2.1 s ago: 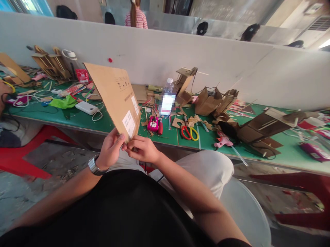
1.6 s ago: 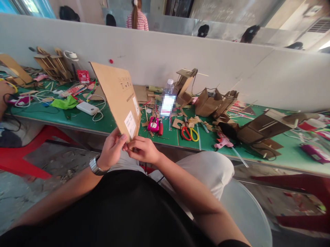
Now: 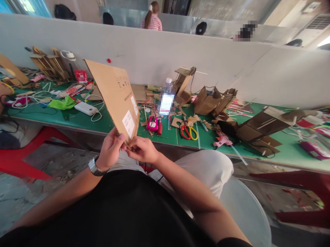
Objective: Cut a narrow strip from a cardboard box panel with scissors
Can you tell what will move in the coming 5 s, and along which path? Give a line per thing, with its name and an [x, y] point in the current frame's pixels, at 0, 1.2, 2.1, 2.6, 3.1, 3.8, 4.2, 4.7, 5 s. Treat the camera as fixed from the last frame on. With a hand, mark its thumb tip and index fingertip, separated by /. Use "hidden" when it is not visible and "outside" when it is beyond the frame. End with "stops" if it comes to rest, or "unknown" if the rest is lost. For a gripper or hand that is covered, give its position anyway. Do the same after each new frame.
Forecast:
brown cardboard panel with white labels: [117, 96] [115, 97] [103, 112] [62, 110] [58, 111] [56, 110] [54, 114] [55, 112] [58, 111]
left hand: [124, 134]/[127, 134] [123, 135]/[126, 133] [124, 131]/[123, 145] [127, 138]/[130, 146] [132, 142]/[130, 136] [131, 143]/[129, 137] [130, 143]/[127, 132] [131, 144]/[128, 135] [129, 141]/[131, 145]
right hand: [126, 150]/[128, 149] [125, 151]/[132, 152] [135, 140]/[135, 140] [135, 139]/[135, 138] [136, 138]/[137, 140] [136, 139]/[136, 138] [136, 138]/[136, 140] [139, 136]/[139, 138] [138, 137]/[138, 135]

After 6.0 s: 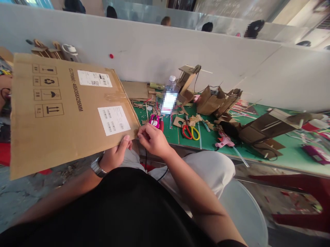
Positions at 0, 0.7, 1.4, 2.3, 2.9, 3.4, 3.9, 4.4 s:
brown cardboard panel with white labels: [75, 107] [80, 107] [85, 106] [87, 103] [87, 105] [82, 103] [85, 104] [81, 103]
right hand: [140, 134]/[140, 136] [139, 136]/[137, 137] [137, 141]/[134, 139] [140, 136]/[139, 137] [138, 140]/[135, 139] stops

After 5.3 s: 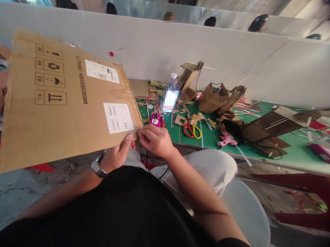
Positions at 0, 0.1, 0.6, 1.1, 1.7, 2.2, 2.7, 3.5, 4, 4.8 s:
left hand: [131, 137]/[131, 148] [130, 135]/[129, 148] [132, 136]/[131, 147] [132, 136]/[131, 148] [129, 135]/[129, 148] [129, 136]/[129, 149] [127, 135]/[128, 149] [126, 135]/[127, 149] [126, 137]/[126, 151] [126, 139]/[125, 152]
right hand: [141, 133]/[138, 134] [143, 133]/[139, 133] [140, 137]/[138, 138] [141, 136]/[140, 138] [139, 139]/[136, 137] [141, 133]/[142, 136] [144, 128]/[143, 131] stops

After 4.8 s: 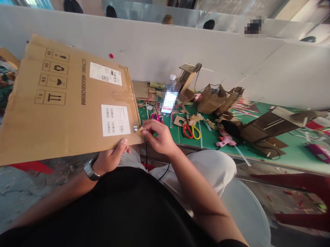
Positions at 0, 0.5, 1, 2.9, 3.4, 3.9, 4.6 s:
brown cardboard panel with white labels: [75, 103] [84, 97] [92, 94] [110, 124] [104, 121] [91, 131] [90, 125]
left hand: [125, 139]/[124, 152] [127, 144]/[126, 156] [125, 153]/[122, 164] [113, 146]/[123, 151] [140, 180]/[143, 153] [133, 158]/[133, 145] [127, 149]/[129, 138]
right hand: [143, 131]/[143, 133] [147, 125]/[148, 128] [155, 119]/[156, 123] [141, 130]/[140, 130] [137, 134]/[136, 133] [122, 150]/[123, 149] [127, 142]/[126, 143]

